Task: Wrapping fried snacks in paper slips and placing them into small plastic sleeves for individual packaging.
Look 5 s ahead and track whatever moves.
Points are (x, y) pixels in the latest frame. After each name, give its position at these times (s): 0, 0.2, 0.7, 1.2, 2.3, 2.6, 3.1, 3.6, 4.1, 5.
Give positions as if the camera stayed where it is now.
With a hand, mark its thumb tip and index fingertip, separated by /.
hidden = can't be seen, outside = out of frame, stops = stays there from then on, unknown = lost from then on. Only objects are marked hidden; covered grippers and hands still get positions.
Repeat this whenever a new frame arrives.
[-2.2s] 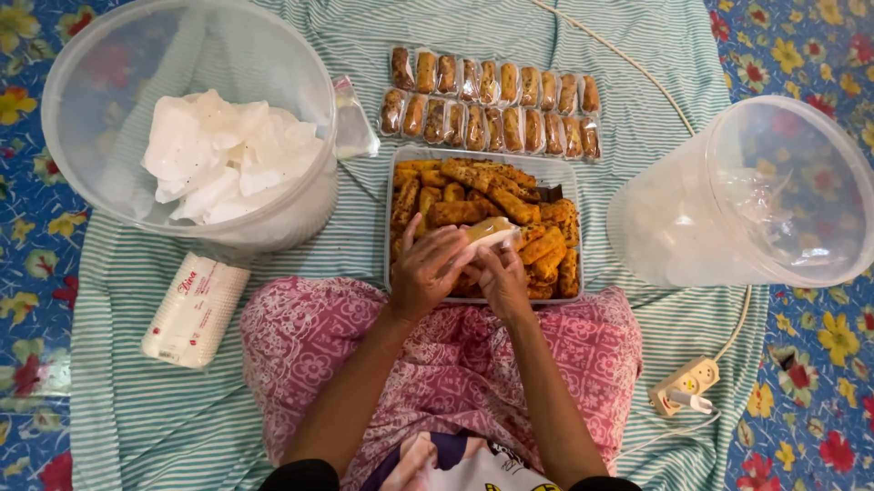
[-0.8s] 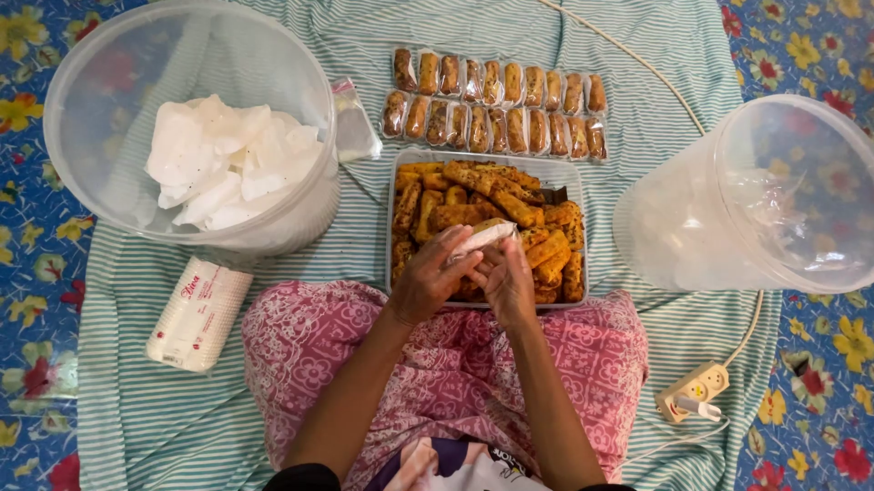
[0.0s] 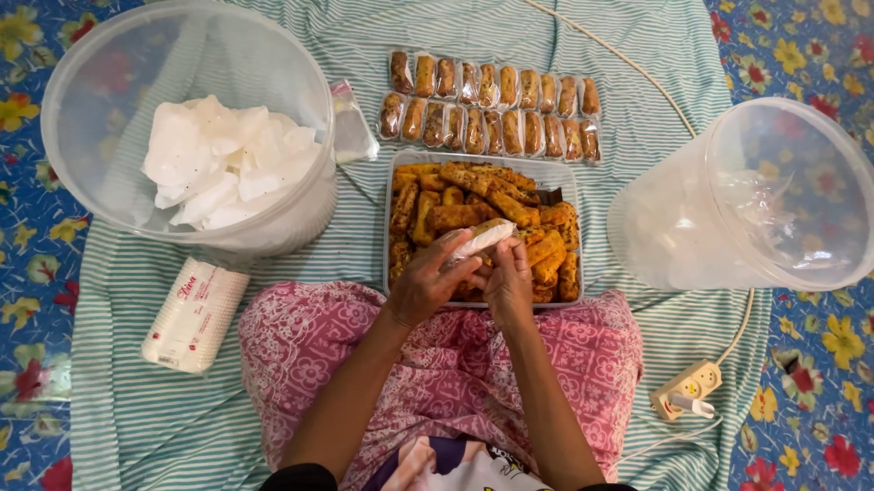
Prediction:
golden fried snack in paper liner and clear sleeve: (482, 239) (483, 241) (486, 251) (495, 256) (531, 246) (527, 247) (548, 245) (514, 264) (490, 281) (458, 244)
left hand: (476, 267)/(482, 258) (476, 271)/(481, 258) (479, 279)/(486, 268) (477, 285)/(484, 276) (467, 259)/(464, 262) (479, 268)/(475, 262) (460, 256)/(455, 251) (465, 259)/(487, 286) (473, 276)/(482, 282) (466, 267)/(463, 254)
right hand: (505, 246)/(501, 248) (519, 246)/(503, 247) (508, 251)/(507, 250) (510, 255)/(513, 256) (560, 242)/(552, 222) (552, 244)/(547, 222) (577, 242)/(575, 219) (526, 260)/(523, 232) (500, 267)/(494, 240) (468, 273)/(469, 253)

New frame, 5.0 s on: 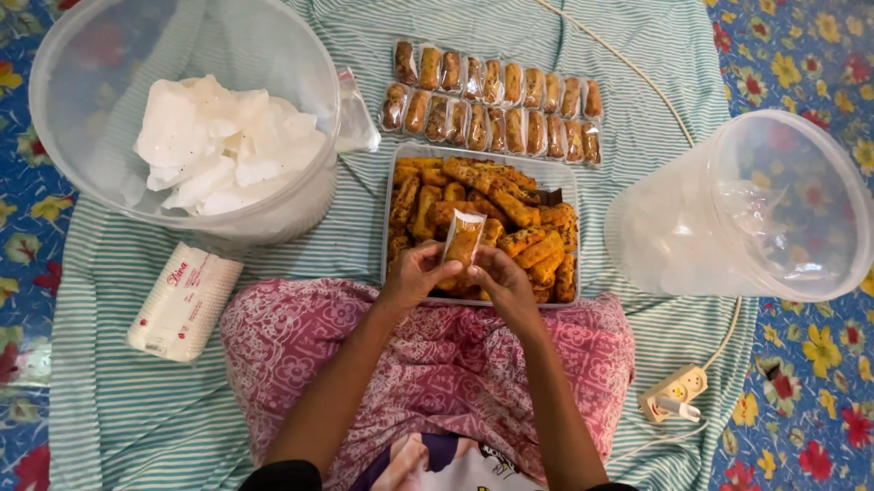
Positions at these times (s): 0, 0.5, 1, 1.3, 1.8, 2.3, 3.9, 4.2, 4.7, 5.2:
golden fried snack in paper liner and clear sleeve: (463, 241) (465, 238) (462, 237) (449, 151) (413, 57) (417, 60) stops
left hand: (466, 265)/(463, 251) (458, 263)/(449, 239) (459, 264)/(451, 243) (448, 168)/(436, 155) (416, 65)/(402, 59) (413, 64)/(404, 76) (605, 306)/(615, 247) (481, 205)/(483, 185) (457, 229)/(464, 217) (452, 226)/(459, 217)
right hand: (468, 270)/(469, 250) (463, 262)/(467, 250) (466, 264)/(468, 248) (543, 247)/(542, 234) (618, 259)/(613, 253) (611, 257)/(610, 251) (578, 229)/(595, 194) (568, 263)/(522, 222) (768, 240)/(791, 226) (773, 233)/(776, 232)

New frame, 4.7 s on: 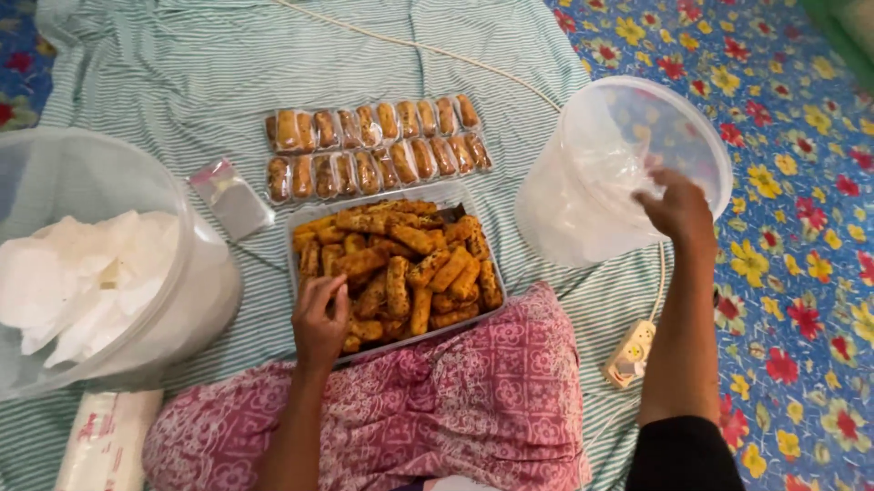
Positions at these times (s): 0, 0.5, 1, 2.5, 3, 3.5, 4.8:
white oval paper liner: hidden hidden hidden hidden hidden (8, 249) (352, 286)
bunch of clear plastic sleeves: (625, 166) (625, 164) (711, 116) hidden hidden hidden hidden
left hand: (344, 286)/(345, 273) (338, 284)/(341, 274) (333, 288)/(336, 277) (37, 279)/(24, 268) (63, 273)/(41, 260) outside (306, 282)/(340, 273)
right hand: (632, 195)/(646, 176) (637, 187)/(641, 184) (723, 141)/(721, 144) unknown

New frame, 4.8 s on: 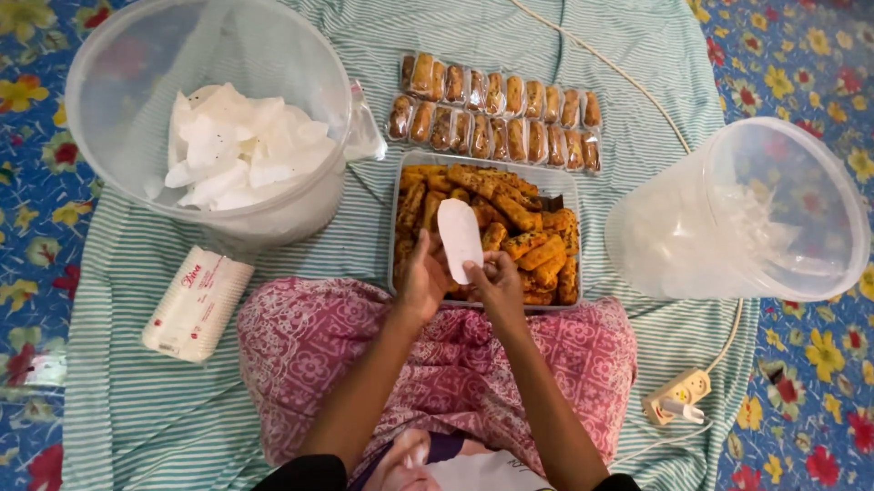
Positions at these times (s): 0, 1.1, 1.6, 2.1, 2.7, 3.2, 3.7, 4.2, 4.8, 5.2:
white oval paper liner: (460, 240) (422, 244) (414, 239) (421, 238) (434, 248) (439, 246) (441, 246) (462, 257) (496, 259) (504, 261)
dark-speckled fried snack: hidden hidden hidden (467, 223) (444, 252) (444, 250) (441, 251) (457, 263) (490, 261) (497, 262)
left hand: (428, 221)/(450, 224) (398, 227)/(430, 219) (389, 226)/(420, 215) (404, 223)/(424, 218) (421, 235)/(432, 235) (427, 238)/(442, 235) (425, 234)/(443, 238) (448, 241)/(450, 225) (486, 278)/(478, 251) (489, 287)/(487, 254)
right hand: (468, 263)/(478, 260) (491, 251)/(483, 247) (472, 261)/(479, 243) (473, 223)/(468, 217) (445, 241)/(445, 243) (447, 238)/(450, 234) (466, 241)/(465, 233) (465, 264)/(458, 253) (505, 266)/(500, 248) (513, 269)/(514, 248)

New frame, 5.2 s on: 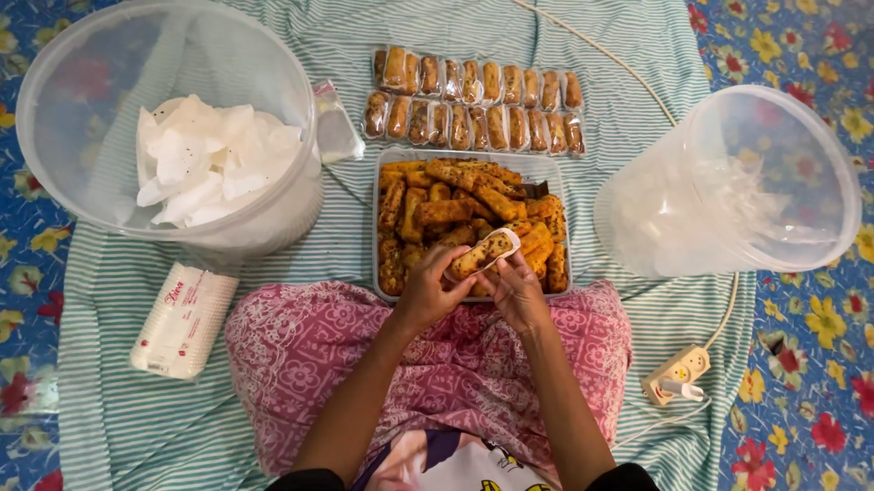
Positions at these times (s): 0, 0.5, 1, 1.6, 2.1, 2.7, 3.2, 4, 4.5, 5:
white oval paper liner: (488, 254) (485, 259) (473, 247) (466, 233) (460, 231) (458, 233) (461, 243) (471, 254) (471, 256) (478, 261)
dark-speckled fried snack: (481, 255) (478, 261) (466, 247) (459, 234) (454, 231) (449, 236) (457, 245) (467, 254) (467, 256) (474, 260)
clear plastic sleeve: hidden hidden hidden hidden (800, 141) (506, 220) (496, 205) (497, 217) (502, 224) (513, 223)
left hand: (474, 282)/(469, 248) (480, 284)/(472, 250) (466, 267)/(458, 241) (457, 252)/(447, 228) (453, 250)/(441, 226) (456, 259)/(441, 234) (461, 262)/(451, 236) (470, 271)/(462, 247) (466, 268)/(462, 245) (473, 274)/(469, 248)
right hand: (498, 261)/(498, 240) (496, 266)/(497, 242) (604, 232)/(601, 214) (744, 215)/(756, 202) (816, 195)/(824, 197) (505, 270)/(510, 271) (572, 256)/(575, 261) (494, 257)/(500, 258) (536, 257)/(496, 248) (536, 241)/(500, 226)

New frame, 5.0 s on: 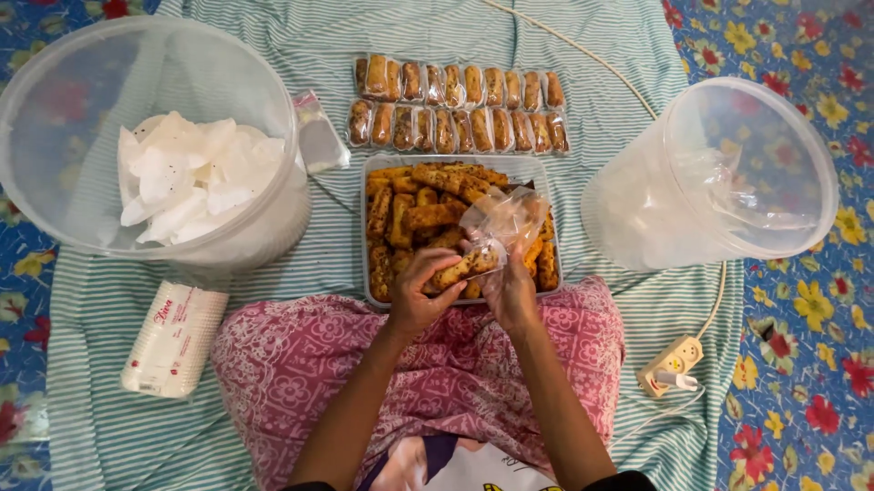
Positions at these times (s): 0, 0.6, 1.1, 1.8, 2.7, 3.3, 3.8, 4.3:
white oval paper liner: (468, 267) (484, 259) (484, 252) (479, 254) (481, 246) (478, 251) (471, 249) (475, 258)
dark-speckled fried snack: (464, 267) (480, 261) (481, 253) (476, 253) (478, 245) (475, 248) (468, 248) (474, 258)
clear plastic sleeve: (501, 228) (503, 239) (494, 237) (493, 242) (478, 249) stops
left hand: (464, 281)/(459, 256) (467, 290)/(453, 262) (467, 285)/(452, 266) (465, 282)/(448, 264) (463, 276)/(447, 257) (460, 274)/(443, 254) (459, 276)/(440, 257) (467, 285)/(455, 266)
right hand: (525, 244)/(489, 231) (526, 249)/(491, 230) (502, 260)/(479, 239) (541, 259)/(508, 250) (493, 264)/(472, 258) (478, 275)/(467, 272) (513, 270)/(494, 262) (497, 271)/(494, 264)

